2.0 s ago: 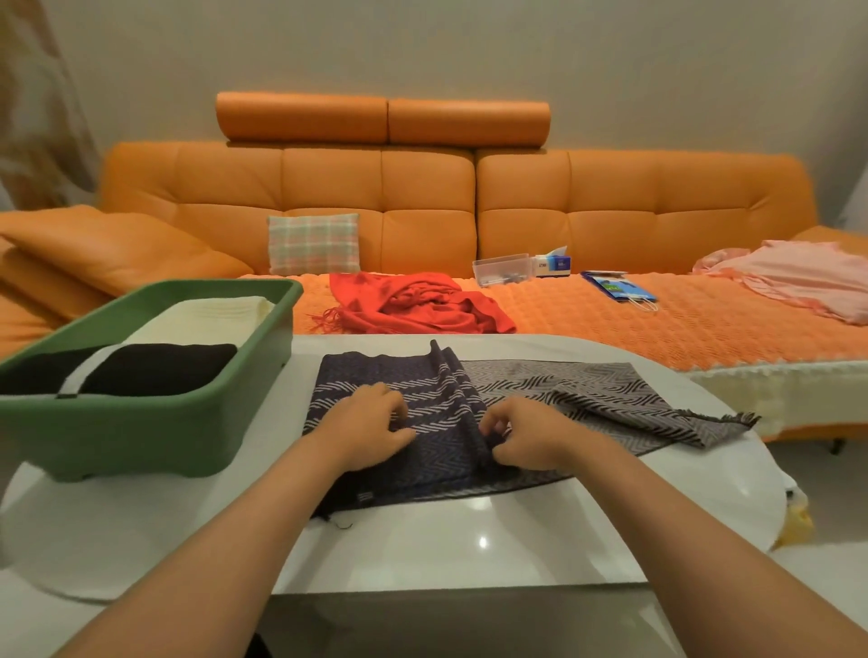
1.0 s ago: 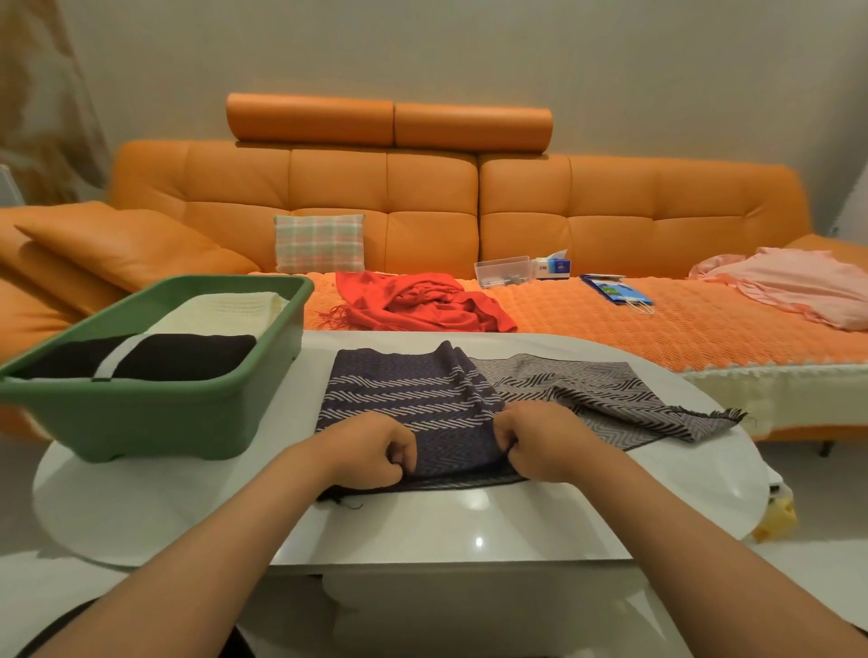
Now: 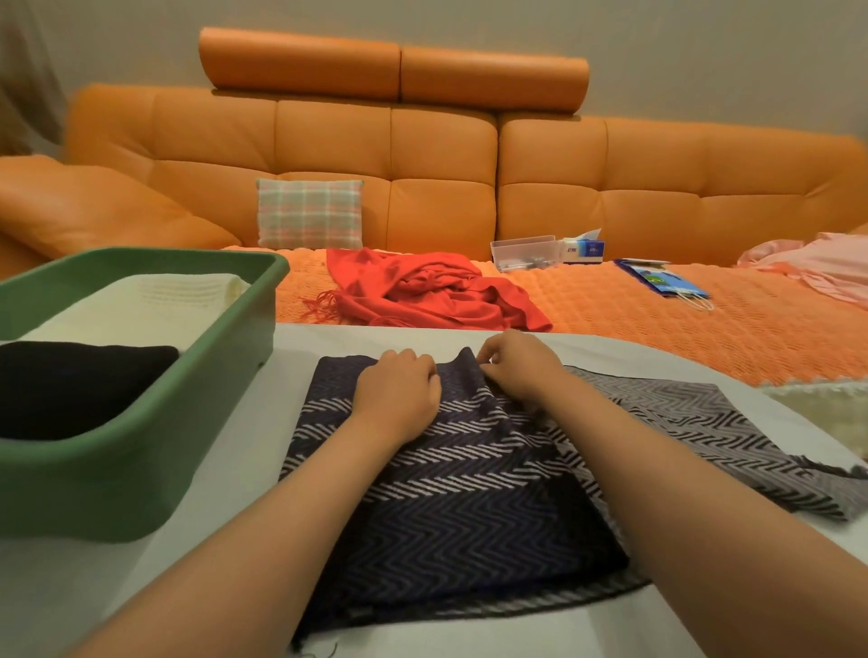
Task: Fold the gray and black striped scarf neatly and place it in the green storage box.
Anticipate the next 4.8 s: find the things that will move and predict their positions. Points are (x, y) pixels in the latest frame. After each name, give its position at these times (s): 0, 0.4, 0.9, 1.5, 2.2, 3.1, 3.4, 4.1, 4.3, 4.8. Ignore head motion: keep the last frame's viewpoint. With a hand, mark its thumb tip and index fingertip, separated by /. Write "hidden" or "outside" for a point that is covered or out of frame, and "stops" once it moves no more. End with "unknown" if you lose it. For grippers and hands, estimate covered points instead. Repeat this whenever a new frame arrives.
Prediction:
gray and black striped scarf: (515, 468) (531, 473) (537, 474) (544, 479) (553, 499) (542, 465) (575, 471) (570, 441) (587, 489) (614, 506)
left hand: (435, 367)/(430, 368) (464, 386)/(470, 361) (436, 402)/(422, 367) (461, 564)/(443, 515) (332, 581)/(361, 607) (725, 539)/(720, 529) (813, 584)/(807, 607) (735, 430)/(747, 435) (674, 403)/(692, 414) (705, 441)/(746, 446)
right hand: (478, 365)/(476, 368) (539, 360)/(530, 350) (479, 412)/(475, 376) (539, 467)/(564, 436) (564, 548)/(555, 543) (813, 459)/(799, 462) (837, 468)/(859, 479) (795, 460)/(800, 480) (804, 457)/(786, 438) (769, 494)/(842, 518)

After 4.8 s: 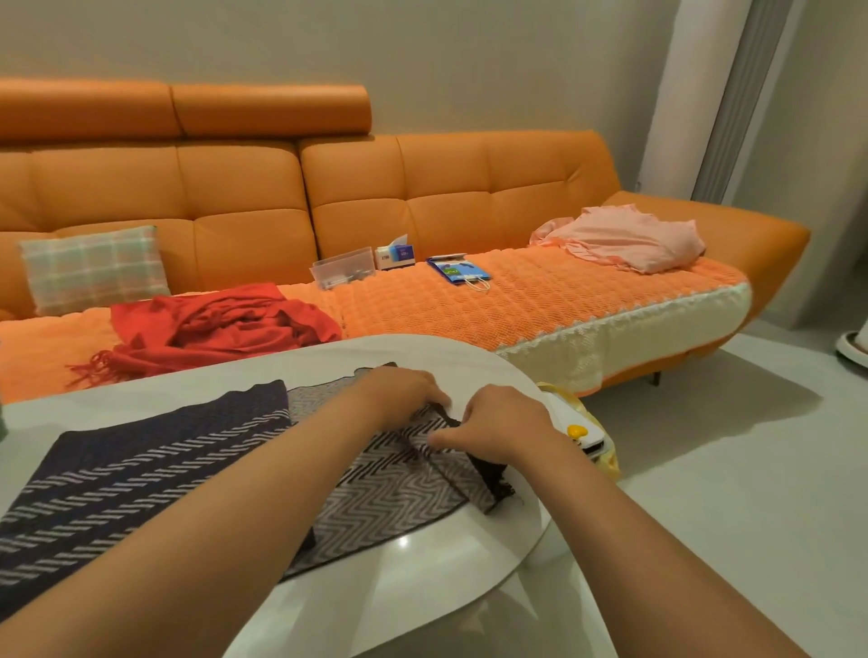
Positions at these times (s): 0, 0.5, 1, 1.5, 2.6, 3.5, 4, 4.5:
gray and black striped scarf: (332, 482) (326, 478) (323, 476) (325, 467) (259, 503) (227, 488) (262, 509) (317, 477)
left hand: (416, 405)/(450, 400) (408, 401)/(438, 398) (419, 364)/(420, 362) (410, 318)/(425, 317) (309, 429)/(310, 396) (251, 539)/(273, 494) (306, 420)/(328, 414) (378, 393)/(420, 372)
right hand: (430, 436)/(477, 437) (446, 442)/(468, 438) (452, 390)/(451, 391) (472, 365)/(482, 378) (316, 443)/(307, 422) (297, 473)/(308, 434) (378, 432)/(371, 415) (417, 413)/(420, 400)

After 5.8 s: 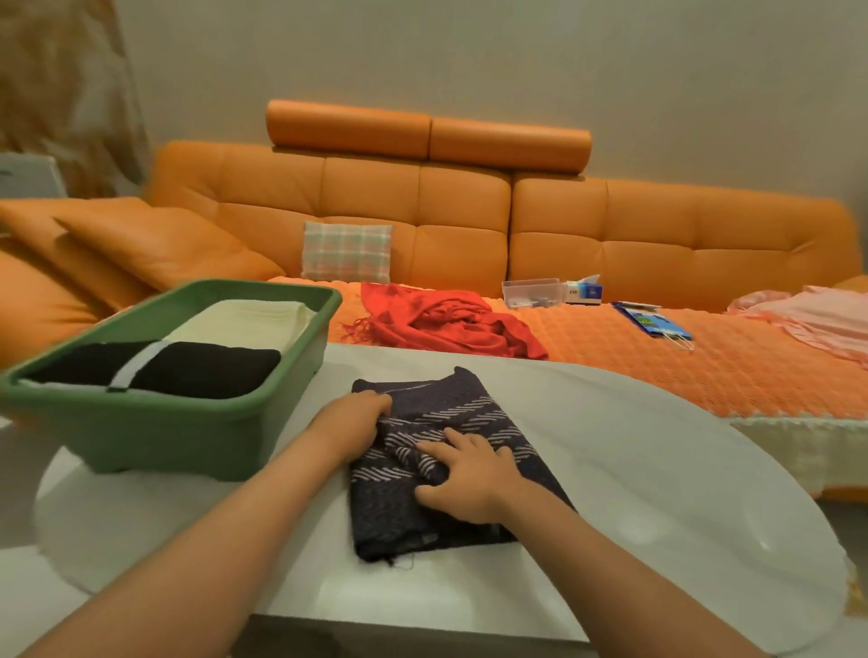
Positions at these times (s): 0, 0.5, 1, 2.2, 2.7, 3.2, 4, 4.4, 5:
gray and black striped scarf: (441, 454) (473, 450) (468, 450) (479, 443) (443, 448) (441, 441) (468, 438) (476, 433) (472, 428)
left hand: (366, 419)/(381, 417) (387, 446)/(404, 443) (344, 442)/(371, 451) (473, 433)/(465, 405) (409, 460)/(426, 435) (389, 514)/(416, 482) (416, 401)/(401, 377) (486, 489)/(489, 431) (412, 436)/(414, 428)
right hand: (415, 490)/(419, 439) (528, 445)/(519, 439) (497, 506)/(510, 511) (491, 434)/(516, 409) (489, 496)/(478, 467) (523, 491)/(497, 475) (531, 420)/(533, 438) (531, 421)/(518, 398) (534, 442)/(530, 447)

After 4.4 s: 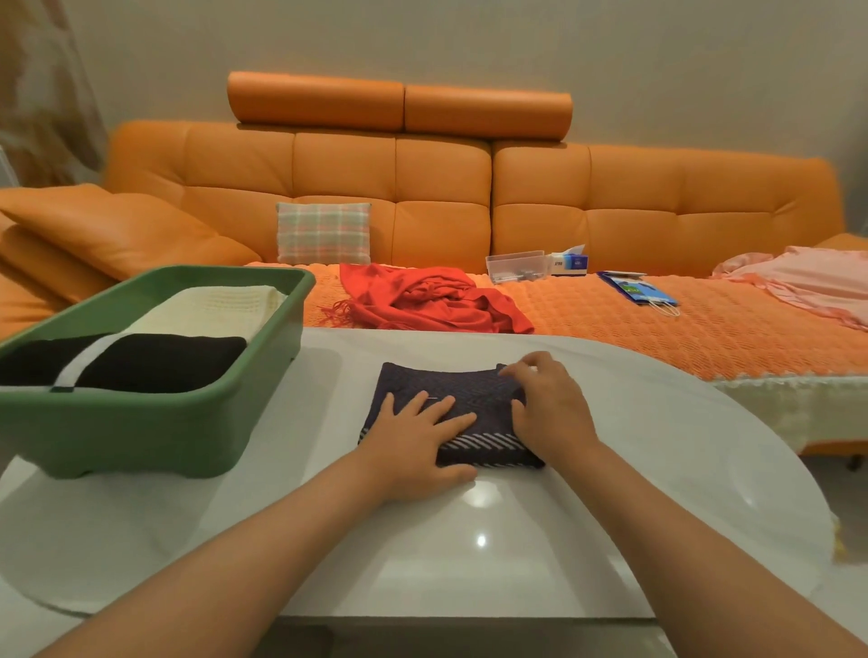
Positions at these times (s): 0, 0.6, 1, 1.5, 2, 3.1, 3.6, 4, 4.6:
gray and black striped scarf: (461, 411) (455, 406) (454, 419) (460, 426) (448, 426) (278, 301) (208, 333) (207, 335) (217, 338)
left hand: (473, 468)/(474, 409) (393, 419)/(395, 410) (391, 383)/(369, 362) (450, 404)/(454, 390) (413, 403)/(421, 380) (179, 298)/(205, 269) (91, 314)/(144, 300) (113, 333)/(111, 322) (146, 309)/(184, 295)
right hand: (516, 397)/(503, 373) (520, 417)/(516, 423) (523, 385)/(530, 395) (479, 404)/(466, 384) (476, 431)/(481, 387) (330, 308)/(308, 257) (256, 325)/(221, 288) (254, 328)/(230, 326) (205, 314)/(210, 292)

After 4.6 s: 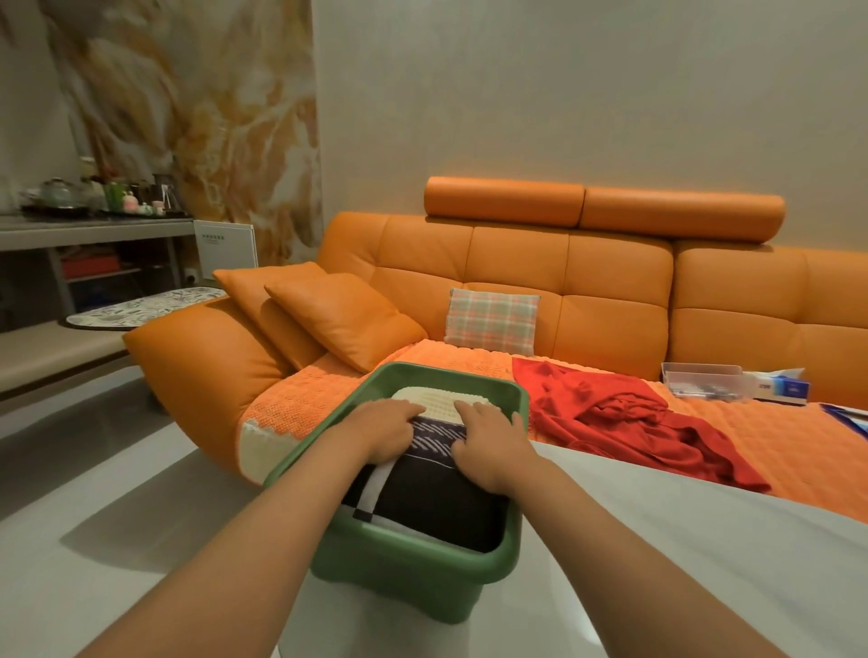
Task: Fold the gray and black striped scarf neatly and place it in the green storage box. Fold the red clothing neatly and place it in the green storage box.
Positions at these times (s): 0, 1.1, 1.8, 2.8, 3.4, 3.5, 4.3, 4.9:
gray and black striped scarf: (433, 441) (452, 463) stops
red clothing: (610, 414) (610, 414) (620, 415) (665, 463) (674, 576) (683, 597) (774, 643) (777, 650)
left hand: (404, 421)/(425, 405) (578, 388)/(580, 382) (614, 421)/(611, 385) (665, 487)/(667, 470) (562, 541)/(564, 530) (566, 571)/(563, 547) (640, 554)/(678, 560) (576, 566)/(607, 573)
right hand: (457, 438)/(453, 409) (606, 433)/(591, 412) (635, 443)/(636, 432) (697, 507)/(672, 480) outside/(761, 613) outside outside/(796, 554) (831, 581)/(819, 567)

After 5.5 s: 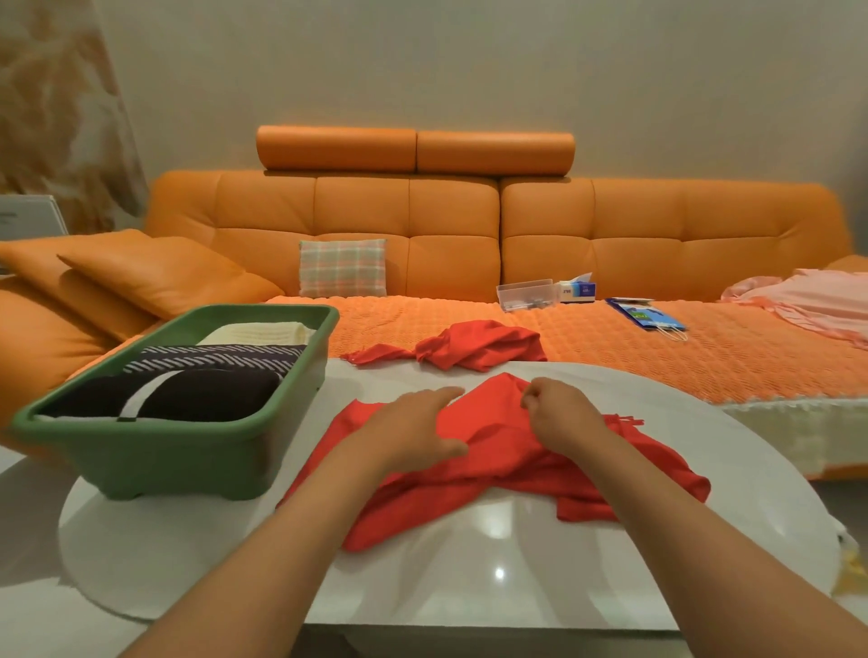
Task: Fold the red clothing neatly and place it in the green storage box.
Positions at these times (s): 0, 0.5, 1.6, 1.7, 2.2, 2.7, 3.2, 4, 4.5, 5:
red clothing: (488, 448) (487, 439) (463, 460) (467, 460) (516, 453) (529, 445) (532, 439) (512, 470) (505, 433) (507, 424)
left hand: (465, 448)/(464, 384) (392, 341)/(409, 340) (312, 362)/(319, 327) (355, 379)/(388, 337) (406, 412)/(393, 389) (363, 390)/(379, 405) (386, 429)/(415, 430) (431, 434)/(433, 434) (345, 361)/(349, 333) (410, 447)/(425, 432)
right hand: (534, 402)/(521, 398) (521, 394)/(510, 382) (450, 438)/(458, 403) (452, 440)/(451, 400) (549, 441)/(533, 385) (503, 491)/(505, 416) (520, 484)/(504, 421) (512, 426)/(495, 393) (539, 411)/(526, 379) (493, 452)/(493, 444)

